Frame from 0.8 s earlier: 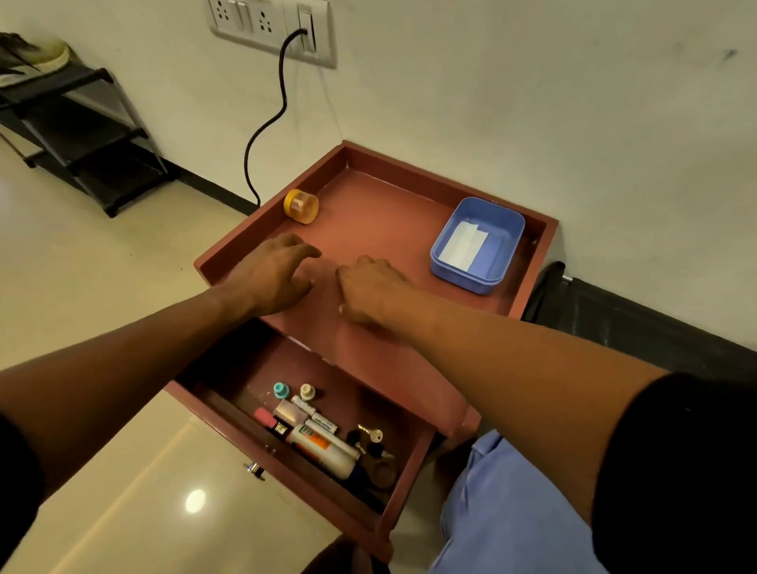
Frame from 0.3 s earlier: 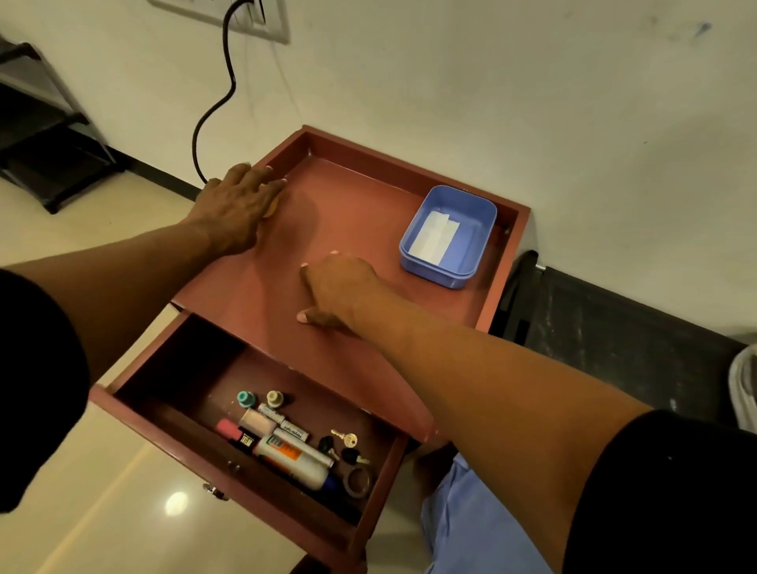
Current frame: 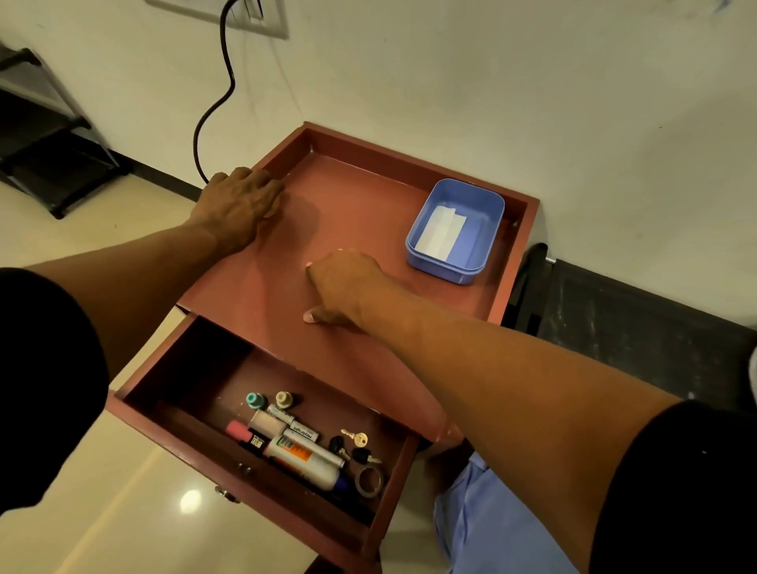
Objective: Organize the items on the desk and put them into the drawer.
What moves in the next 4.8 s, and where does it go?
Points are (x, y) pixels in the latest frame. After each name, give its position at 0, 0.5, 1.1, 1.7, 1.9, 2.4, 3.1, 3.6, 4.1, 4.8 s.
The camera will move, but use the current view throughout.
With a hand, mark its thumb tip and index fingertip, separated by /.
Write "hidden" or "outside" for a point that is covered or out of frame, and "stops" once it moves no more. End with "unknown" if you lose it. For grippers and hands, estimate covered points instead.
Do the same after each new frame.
small clear jar with yellow lid: (273, 205) (256, 231) (197, 373) hidden hidden hidden hidden hidden hidden (243, 379)
red-brown wooden drawer with metal knob: (263, 438) (263, 438) (263, 438) (263, 438) (263, 438) (263, 438) (245, 464) (249, 458) (262, 442) (272, 423)
left hand: (258, 212)/(277, 184) (273, 257)/(264, 209) (199, 400)/(213, 350) (225, 402)/(226, 387) (223, 415)/(225, 405) (216, 417)/(214, 415) (201, 499)/(249, 373) (209, 479)/(254, 347) (236, 450)/(269, 331) (250, 403)/(269, 324)
right hand: (308, 318)/(321, 277) (304, 316)/(314, 271) (273, 351)/(269, 339) (299, 445)/(305, 430) (295, 443)/(300, 427) (306, 449)/(309, 434) outside/(242, 446) (267, 538)/(270, 397) (283, 490)/(329, 354) (308, 454)/(333, 365)

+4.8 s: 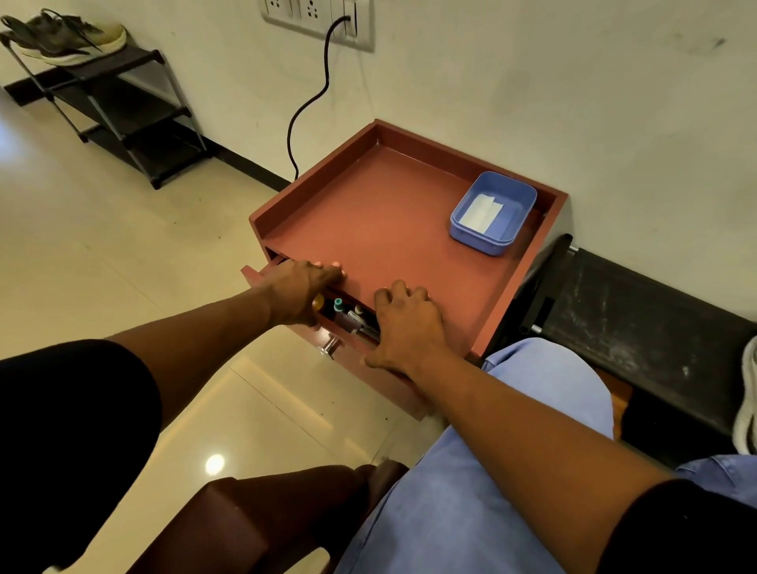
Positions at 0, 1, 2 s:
red-brown wooden drawer with metal knob: (338, 334) (353, 315) (362, 316)
left hand: (321, 321)/(340, 266) (343, 295)/(337, 278) (342, 301)/(340, 287)
right hand: (363, 359)/(386, 300) (385, 332)/(396, 311) (391, 328)/(393, 314)

